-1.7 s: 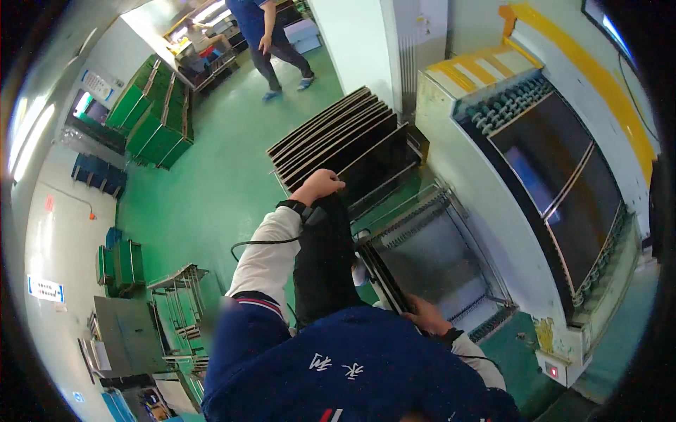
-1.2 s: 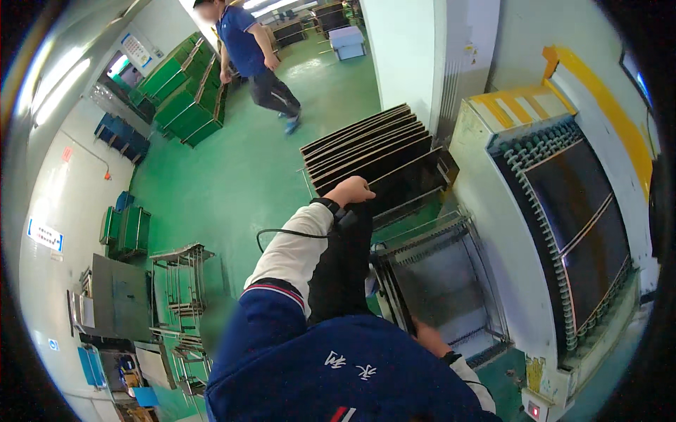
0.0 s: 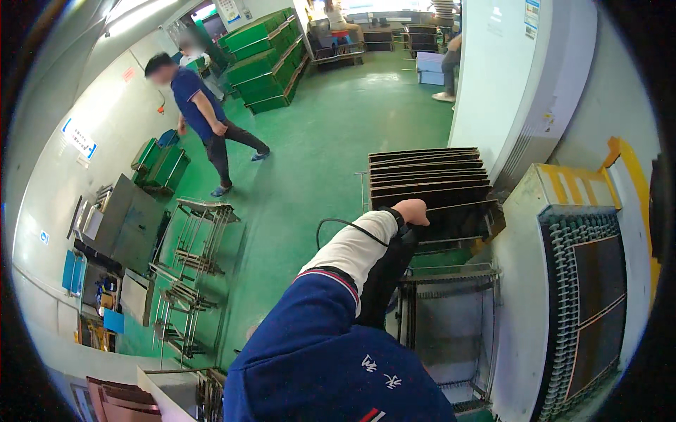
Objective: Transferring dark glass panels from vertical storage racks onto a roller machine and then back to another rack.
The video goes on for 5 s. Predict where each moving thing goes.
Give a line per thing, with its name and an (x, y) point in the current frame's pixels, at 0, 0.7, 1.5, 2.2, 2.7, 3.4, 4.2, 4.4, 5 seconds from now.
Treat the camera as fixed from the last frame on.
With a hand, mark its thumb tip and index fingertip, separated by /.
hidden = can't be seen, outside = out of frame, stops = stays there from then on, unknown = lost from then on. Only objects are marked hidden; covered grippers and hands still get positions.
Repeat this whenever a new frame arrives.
narrow dark glass panel: (408, 314) (408, 312) (414, 316) (420, 323) (488, 327) (519, 327) (535, 329) (541, 323) (567, 300)
narrow dark glass panel: (409, 314) (408, 312) (413, 316) (417, 321) (487, 325) (519, 328) (537, 330) (548, 322) (572, 370)
left hand: (426, 226)/(419, 219) (424, 224)/(417, 219) (424, 225)/(416, 220) (428, 224)/(420, 219) (428, 223)/(421, 218) (466, 266)/(457, 271) (487, 312)/(487, 304) (489, 312)/(489, 300) (511, 271)/(510, 273)
right hand: (407, 365)/(410, 359) (408, 367)/(411, 361) (412, 372)/(415, 366) (423, 384)/(426, 379) (479, 382)/(491, 371) (532, 359)/(522, 350) (505, 382)/(500, 369) (494, 385)/(501, 378) (524, 415)/(524, 404)

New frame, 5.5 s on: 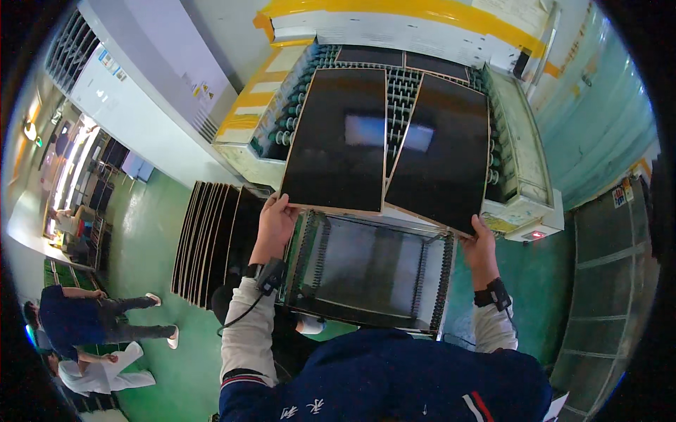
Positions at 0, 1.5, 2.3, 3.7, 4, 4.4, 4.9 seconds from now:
narrow dark glass panel: (340, 137) (261, 154) stops
narrow dark glass panel: (441, 151) (362, 177) stops
left hand: (285, 195)/(286, 191) (220, 239)/(223, 237) (241, 276)/(236, 277) stops
right hand: (476, 217)/(471, 211) (454, 214)/(445, 216) (378, 318)/(370, 307) (382, 318)/(371, 309) (381, 317)/(371, 310) (382, 317)/(369, 309) (383, 319)/(378, 312)

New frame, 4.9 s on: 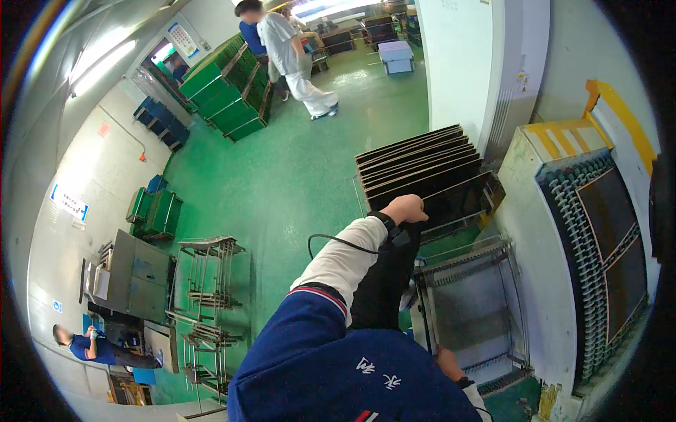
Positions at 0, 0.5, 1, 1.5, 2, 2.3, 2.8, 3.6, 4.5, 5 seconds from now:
narrow dark glass panel: (429, 314) (440, 314) (522, 298) (577, 294) (559, 293) (558, 292) (549, 294) (541, 287) (538, 272) (540, 278)
large dark glass panel: (452, 203) (452, 203) (452, 203) (452, 203) (452, 203) (452, 203) (452, 203) (439, 204) (445, 201) (443, 195)
left hand: (424, 219)/(418, 214) (426, 220)/(417, 217) (427, 219)/(419, 214) (428, 215)/(419, 211) (425, 214)/(418, 211) (424, 212)/(417, 207) (415, 205)/(408, 197) (390, 216)/(389, 214) (394, 213)/(389, 212) (388, 201)/(380, 198)
right hand: (431, 358)/(434, 350) (452, 369)/(452, 362) (513, 346)/(524, 339) (557, 339)/(571, 334) (552, 329)/(559, 326) (552, 329)/(557, 323) (549, 333)/(547, 327) (524, 349)/(527, 341) (530, 337)/(527, 329) (524, 344)/(527, 339)

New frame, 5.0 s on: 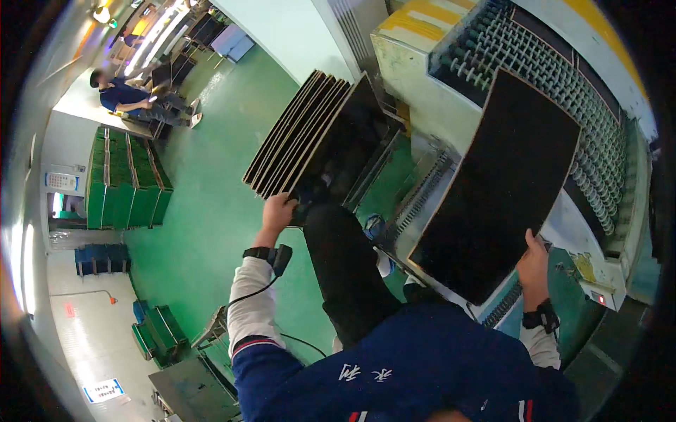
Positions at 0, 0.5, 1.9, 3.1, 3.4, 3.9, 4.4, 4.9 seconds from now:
narrow dark glass panel: (502, 188) (508, 184) (581, 100) (595, 80) stops
large dark glass panel: (343, 153) (302, 137) (334, 111) (493, 171) (524, 165) (543, 157) (552, 140) (553, 132)
left hand: (296, 201)/(287, 204) (239, 209)/(236, 212) (243, 275)/(235, 254) (369, 233)/(375, 224) (356, 204)/(364, 197) (360, 210)/(369, 207) (379, 220)/(385, 219) (405, 241)/(400, 244)
right hand: (525, 241)/(525, 232) (539, 220)/(530, 211) (585, 124)/(584, 120) (575, 176)/(564, 170) (597, 220)/(587, 208) (578, 224)/(573, 220) (570, 209)/(560, 206) (567, 200)/(555, 200)

